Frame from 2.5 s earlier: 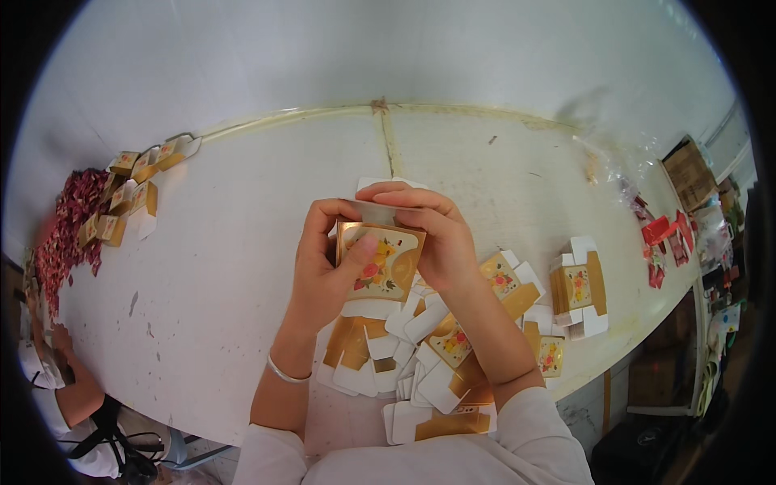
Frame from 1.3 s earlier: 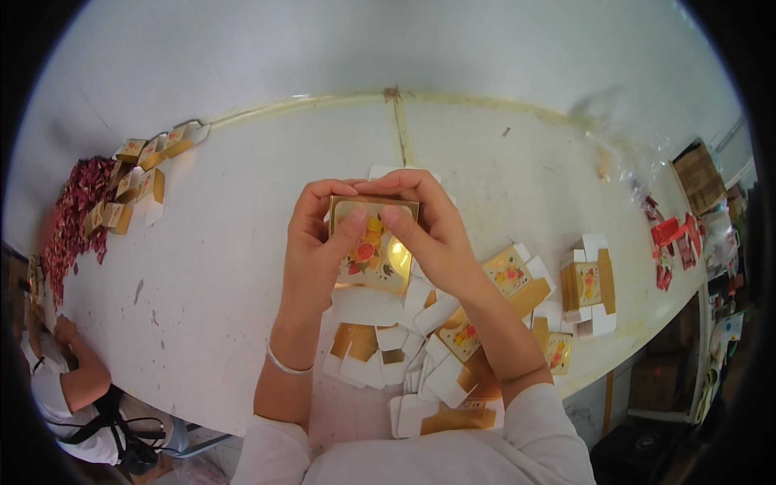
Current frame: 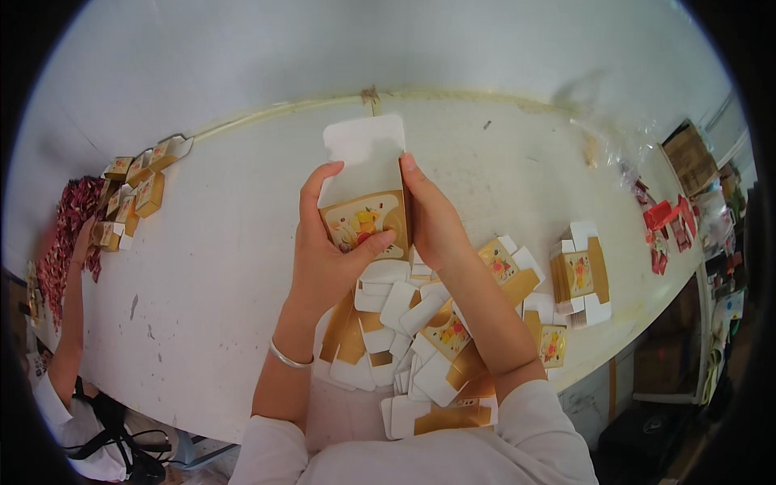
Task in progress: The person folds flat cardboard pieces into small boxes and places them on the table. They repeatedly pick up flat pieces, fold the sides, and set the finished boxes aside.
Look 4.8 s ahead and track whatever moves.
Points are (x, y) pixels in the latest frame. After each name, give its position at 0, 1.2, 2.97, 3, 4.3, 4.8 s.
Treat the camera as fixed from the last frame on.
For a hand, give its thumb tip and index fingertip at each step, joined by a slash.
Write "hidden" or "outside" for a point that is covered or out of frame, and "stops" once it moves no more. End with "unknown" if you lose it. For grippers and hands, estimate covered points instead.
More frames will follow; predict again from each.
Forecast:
gold floral cardboard box: (366, 221) (371, 237) hidden hidden hidden hidden
gold floral cardboard box: hidden hidden (395, 208) (392, 209) (376, 252) (374, 249)
left hand: (388, 237)/(338, 162) (393, 253)/(331, 164) (422, 243)/(377, 185) (422, 243)/(376, 181) (373, 239)/(331, 167) (376, 235)/(349, 179)
right hand: (404, 157)/(382, 158) (384, 193)/(369, 180) (402, 169)/(414, 178) (408, 165)/(417, 170) (390, 206)/(374, 186) (390, 201)/(373, 188)

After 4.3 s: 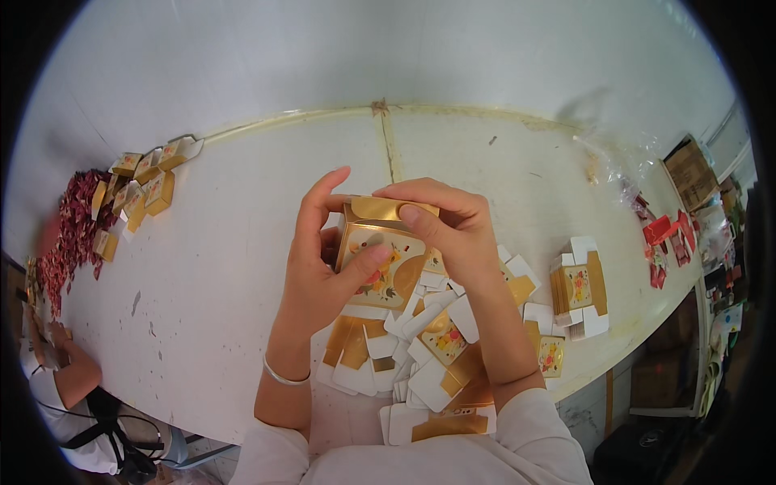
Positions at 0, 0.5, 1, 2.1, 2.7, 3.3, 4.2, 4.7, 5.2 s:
gold floral cardboard box: (386, 258) (385, 257) (351, 243) (110, 283) stops
gold floral cardboard box: hidden hidden hidden (394, 205) (392, 226) (398, 253) (395, 256) (382, 252) (198, 171)
left hand: (383, 246)/(345, 176) (386, 243)/(362, 188) (313, 207)/(299, 195) (403, 235)/(374, 189) (400, 247)/(354, 168) (401, 249)/(372, 215) (401, 256)/(381, 189) (386, 244)/(368, 187) (194, 183)/(179, 188)
right hand: (401, 215)/(386, 195) (400, 211)/(385, 198) (391, 205)/(370, 188) (410, 184)/(414, 191) (459, 189)/(466, 157) (425, 209)/(407, 191) (411, 211)/(393, 196) (407, 213)/(385, 200) (402, 199)/(397, 175)

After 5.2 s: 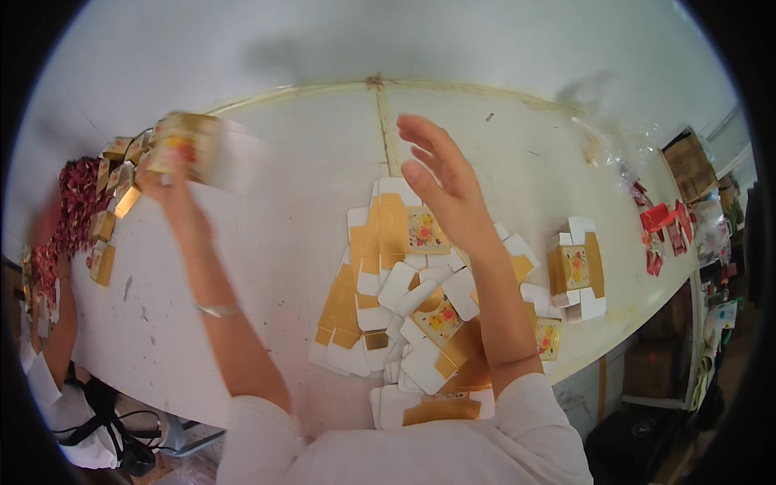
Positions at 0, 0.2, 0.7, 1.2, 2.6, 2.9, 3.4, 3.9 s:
gold floral cardboard box: (186, 148) (130, 197) hidden hidden hidden hidden hidden hidden
gold floral cardboard box: (416, 229) (409, 226) (402, 191) (383, 288) (382, 322) (377, 319) (357, 280) (112, 227)
left hand: (181, 160)/(167, 167) (219, 206)/(194, 190) (398, 252)/(349, 197) (405, 300)/(338, 206) (390, 330)/(356, 228) (385, 321)/(358, 233) (317, 243)/(297, 212) (338, 250)/(315, 203)
right hand: (396, 168)/(390, 145) (392, 225)/(400, 192) (392, 198)/(404, 176) (487, 230)/(462, 180) (397, 277)/(373, 255) (399, 267)/(371, 250) (397, 256)/(375, 227) (385, 232)/(414, 213)

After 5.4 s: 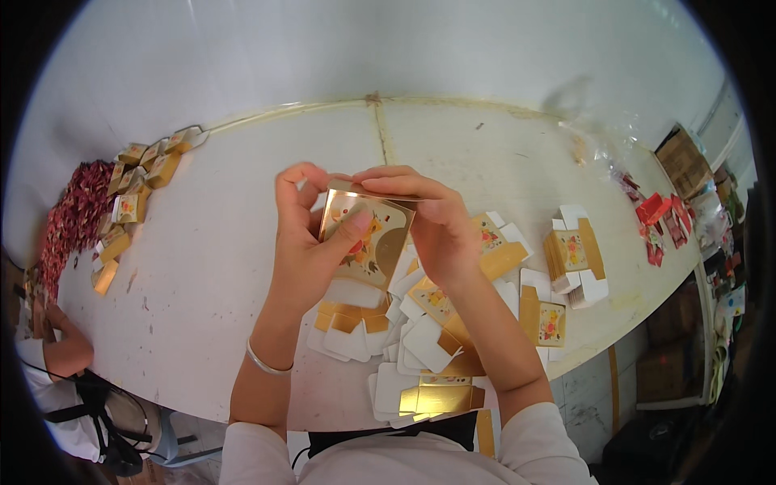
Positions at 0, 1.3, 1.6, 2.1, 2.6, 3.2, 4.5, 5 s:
gold floral cardboard box: (366, 238) (229, 161) (182, 163) stops
gold floral cardboard box: hidden (373, 237) (366, 238) (367, 212) (363, 216) (376, 242) (359, 245) (138, 173)
left hand: (367, 212)/(327, 164) (175, 160)/(159, 172) (351, 269)/(329, 234) (382, 259)/(341, 197) (384, 232)/(335, 148) (376, 231)/(360, 195) (358, 217)/(350, 184) (157, 195)/(159, 192)
right hand: (402, 201)/(374, 185) (388, 198)/(399, 170) (378, 246)/(391, 214) (377, 214)/(395, 194) (444, 161)/(440, 130) (412, 186)/(395, 168) (392, 197)/(363, 183) (395, 200)/(408, 175)

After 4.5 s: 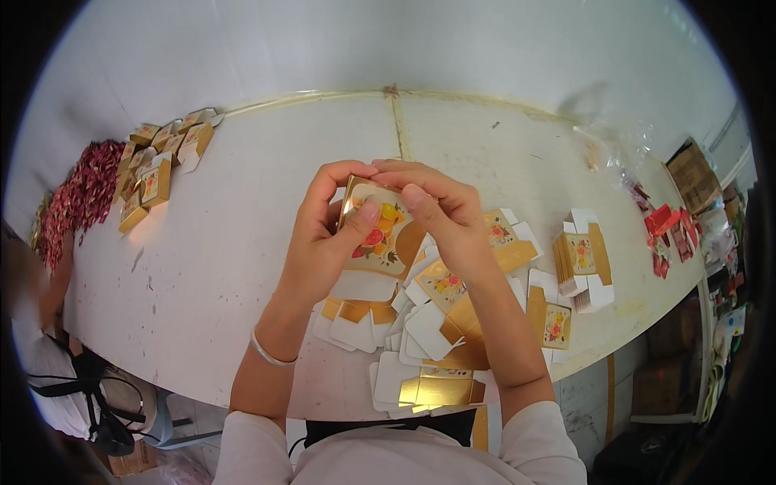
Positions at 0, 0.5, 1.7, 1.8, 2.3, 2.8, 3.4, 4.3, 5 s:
gold floral cardboard box: (380, 228) (150, 152) (149, 173) (149, 173) (149, 173) (149, 173) (149, 173) hidden hidden
gold floral cardboard box: hidden hidden (405, 180) (406, 189) (411, 219) (387, 227) (384, 233) (162, 181) (162, 181)
left hand: (374, 204)/(367, 170) (168, 174)/(170, 172) (365, 198)/(348, 162) (390, 211)/(360, 155) (406, 230)/(381, 171) (378, 209)/(345, 142) (393, 225)/(374, 158) (289, 245)/(275, 203) (417, 308)/(407, 240)
right hand: (410, 186)/(382, 170) (410, 190)/(423, 167) (410, 175)/(423, 173) (405, 182)/(415, 183) (436, 152)/(415, 142) (415, 190)/(389, 180) (401, 182)/(383, 176) (439, 192)/(452, 173) (450, 192)/(466, 179)

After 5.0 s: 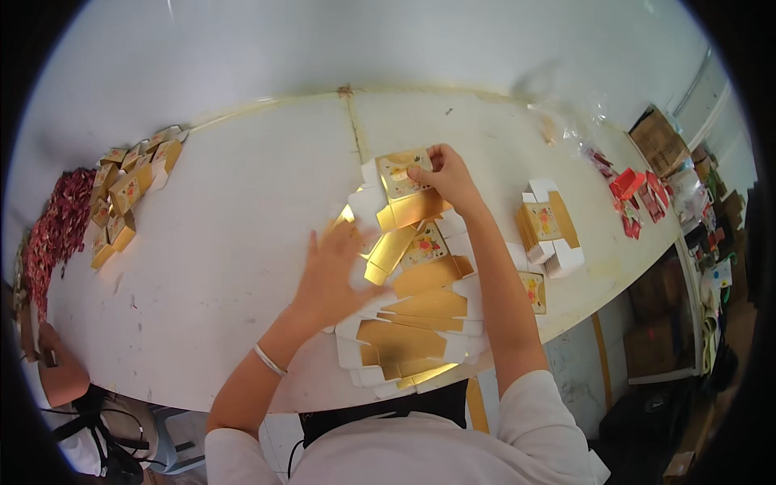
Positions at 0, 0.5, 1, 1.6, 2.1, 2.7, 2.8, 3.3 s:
gold floral cardboard box: (407, 184) (339, 248) (343, 190) (346, 205) (345, 229) stops
left hand: (386, 289)/(368, 225) (310, 244)/(369, 183) (336, 186)/(303, 134) (338, 188)/(307, 134) (346, 199)/(313, 142) (358, 210)/(330, 157) (360, 213)/(333, 158) (352, 199)/(330, 157)
right hand: (405, 177)/(420, 163) (347, 247)/(345, 208) (362, 158)/(355, 126) (378, 171)/(361, 129) (372, 180)/(337, 174) (360, 183)/(336, 168) (359, 185)/(336, 169) (365, 184)/(335, 169)

